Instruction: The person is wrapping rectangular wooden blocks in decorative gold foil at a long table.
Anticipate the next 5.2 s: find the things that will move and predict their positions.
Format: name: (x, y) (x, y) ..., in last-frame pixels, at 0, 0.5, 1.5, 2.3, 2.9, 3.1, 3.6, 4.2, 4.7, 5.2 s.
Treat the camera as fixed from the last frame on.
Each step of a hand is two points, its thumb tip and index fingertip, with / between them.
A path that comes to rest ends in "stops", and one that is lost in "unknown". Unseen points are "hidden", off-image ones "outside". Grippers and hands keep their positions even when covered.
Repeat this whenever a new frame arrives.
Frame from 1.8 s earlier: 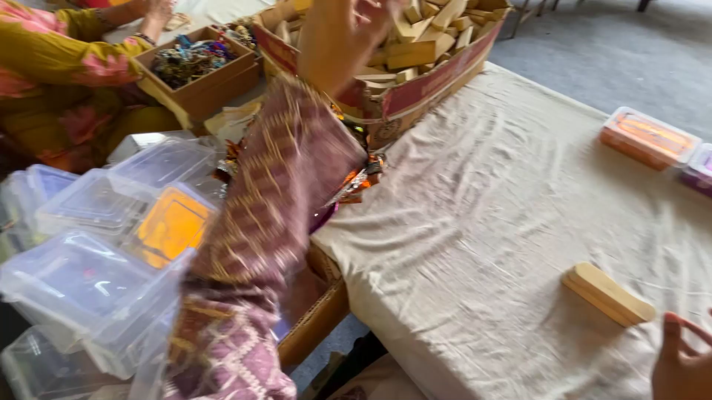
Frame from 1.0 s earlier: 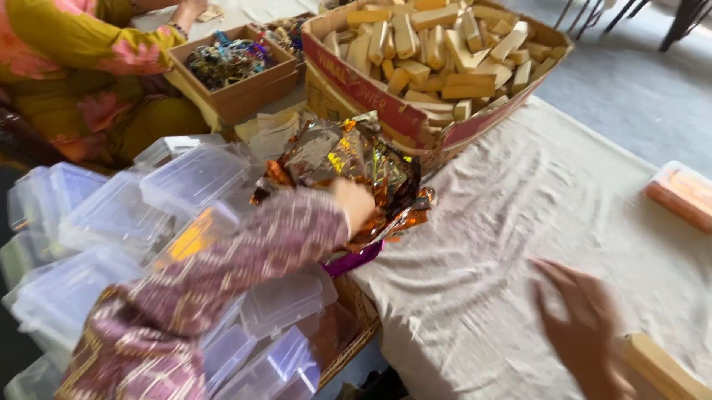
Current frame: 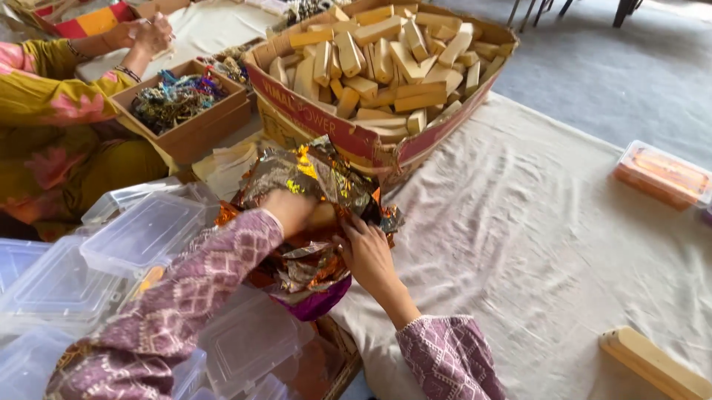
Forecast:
orange foil sheet: (347, 217) (364, 200) (673, 343) (629, 351) (618, 334) (620, 326) (638, 304) (612, 312) (603, 316) (594, 311)
stacked wooden blocks: (656, 366) (656, 366) (656, 366) (656, 366) (656, 366) (656, 366) (656, 366) (656, 366) (656, 366) (677, 362)
left hand: (306, 216)/(302, 211) (303, 217)/(298, 200) (678, 288)/(655, 260) (618, 294)/(618, 274) (626, 278)/(618, 278) (633, 276)/(618, 275) (663, 278)/(661, 261) (608, 345)/(627, 291) (613, 340)/(604, 294) (612, 338)/(604, 287)
right hand: (336, 238)/(342, 219) (410, 196)/(408, 188) outside (690, 338)/(702, 316) (676, 320)/outside (659, 307)/(671, 305) (665, 311)/(687, 289) (642, 321)/(654, 302) (675, 356)/(657, 334) (641, 377)/(632, 350)

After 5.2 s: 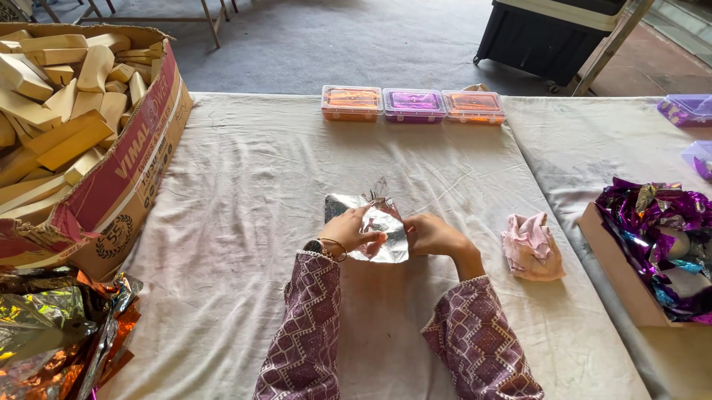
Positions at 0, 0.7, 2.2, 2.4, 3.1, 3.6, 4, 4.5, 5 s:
orange foil sheet: (368, 226) (366, 222) (379, 219) (379, 217) (378, 218) (378, 220) (380, 221) (378, 215) (377, 213)
stacked wooden blocks: (414, 230) (418, 213) (374, 234) stops
left hand: (386, 238)/(366, 202) (380, 237)/(373, 208) (378, 244)/(366, 216) (370, 255)/(359, 204) (363, 262)/(360, 218) (361, 258)/(363, 224) (367, 259)/(362, 220) (369, 263)/(367, 219) (367, 260)/(370, 217)
right hand: (411, 252)/(400, 237) (429, 234)/(429, 210) (388, 254)/(377, 219) (390, 255)/(378, 224) (397, 258)/(384, 227) (397, 257)/(389, 229) (393, 271)/(379, 218) (390, 262)/(379, 215) (388, 256)/(381, 219)

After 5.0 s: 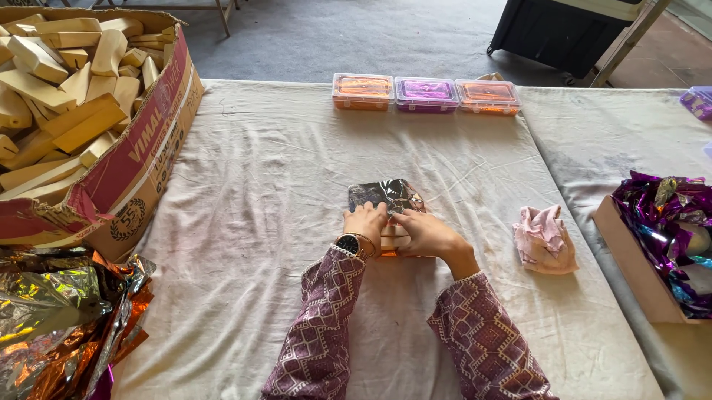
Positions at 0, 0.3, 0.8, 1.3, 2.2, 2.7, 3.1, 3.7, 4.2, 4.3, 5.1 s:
left hand: (377, 259)/(381, 215) (374, 248)/(379, 212) (378, 255)/(381, 217) (379, 242)/(376, 222) (381, 230)/(373, 223) (383, 226)/(374, 222) (384, 229)/(377, 219) (381, 240)/(380, 219) stops
right hand: (399, 255)/(392, 217) (401, 263)/(395, 213) (405, 254)/(401, 226) (403, 245)/(400, 223) (403, 231)/(405, 221) (406, 225)/(407, 221) (405, 225)/(406, 222) (408, 216)/(404, 207) (403, 269)/(386, 247) (406, 269)/(388, 237) (401, 248)/(387, 222)

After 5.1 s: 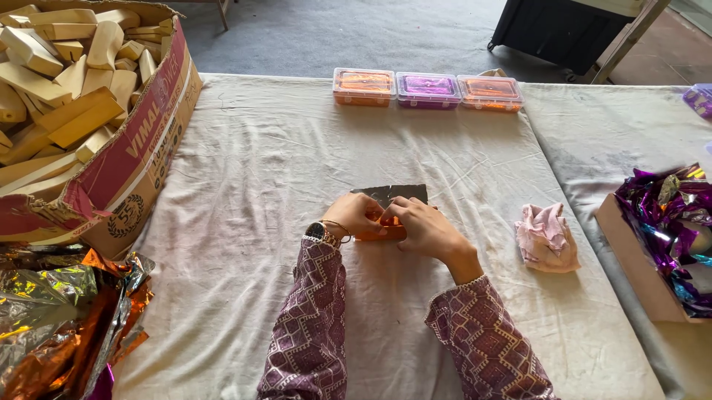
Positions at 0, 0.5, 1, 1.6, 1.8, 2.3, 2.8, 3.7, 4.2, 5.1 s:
orange foil sheet: (392, 217) (384, 219) (389, 217) (390, 222) (387, 225) (387, 225) (388, 226) (385, 228) (394, 221) (327, 190)
left hand: (382, 233)/(378, 218) (383, 229)/(379, 218) (379, 222)/(378, 215) (382, 221)/(374, 221) (381, 230)/(368, 215) (378, 214)/(372, 195) (379, 216)/(371, 211) (374, 217)/(374, 214) (390, 238)/(386, 212) (329, 202)/(319, 193)
right hand: (402, 244)/(387, 218) (396, 246)/(384, 205) (395, 233)/(382, 204) (390, 238)/(380, 211) (390, 240)/(380, 215) (394, 243)/(380, 212) (393, 241)/(382, 209) (406, 233)/(392, 195) (401, 234)/(394, 197) (398, 212)/(404, 185)

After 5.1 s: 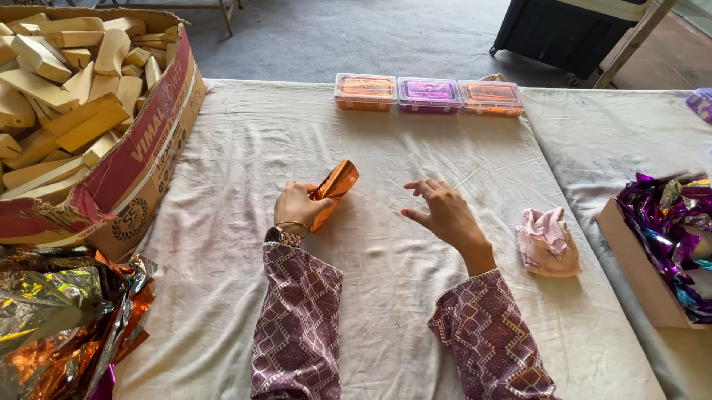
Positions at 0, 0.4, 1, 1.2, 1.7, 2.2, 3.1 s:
orange foil sheet: (330, 193) (320, 192) (312, 188) (305, 192) stops
pink cloth: (547, 242) (547, 242) (547, 242) (547, 242) (547, 242) (530, 245) (387, 245)
left hand: (332, 205)/(322, 196) (324, 195)/(312, 195) (304, 186)/(289, 178) (287, 165)/(274, 159) (277, 138)/(256, 123) (278, 139)/(264, 125) (151, 137)/(115, 114)
right hand: (401, 215)/(407, 188) (401, 215)/(405, 189) (403, 215)/(406, 190) (407, 213)/(411, 188) (497, 210)/(518, 181) (532, 244)/(533, 225) (410, 245)/(410, 237)

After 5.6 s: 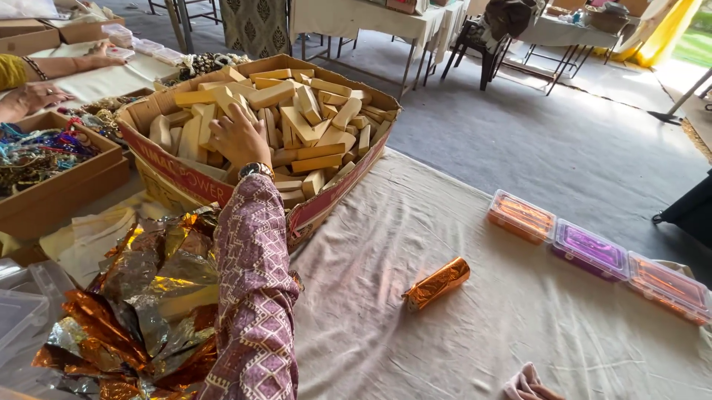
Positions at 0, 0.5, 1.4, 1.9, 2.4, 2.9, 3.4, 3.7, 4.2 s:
pink cloth: hidden hidden (524, 386) (529, 389) (568, 383) (581, 382) (582, 383) (524, 382) (547, 392)
wooden block: hidden hidden (285, 101) (381, 89) (532, 321) (513, 337) (505, 333) stops
wooden block: hidden hidden hidden (386, 100) (536, 340) (523, 368) (531, 370) (547, 380) (526, 379)
left hand: (258, 121)/(232, 111) (256, 118)/(237, 101) (282, 122)/(278, 112) (374, 111)/(366, 99) (522, 340)/(511, 318) (499, 353)/(496, 336) (514, 387)/(503, 357) (510, 388)/(506, 365) (512, 395)/(504, 365)

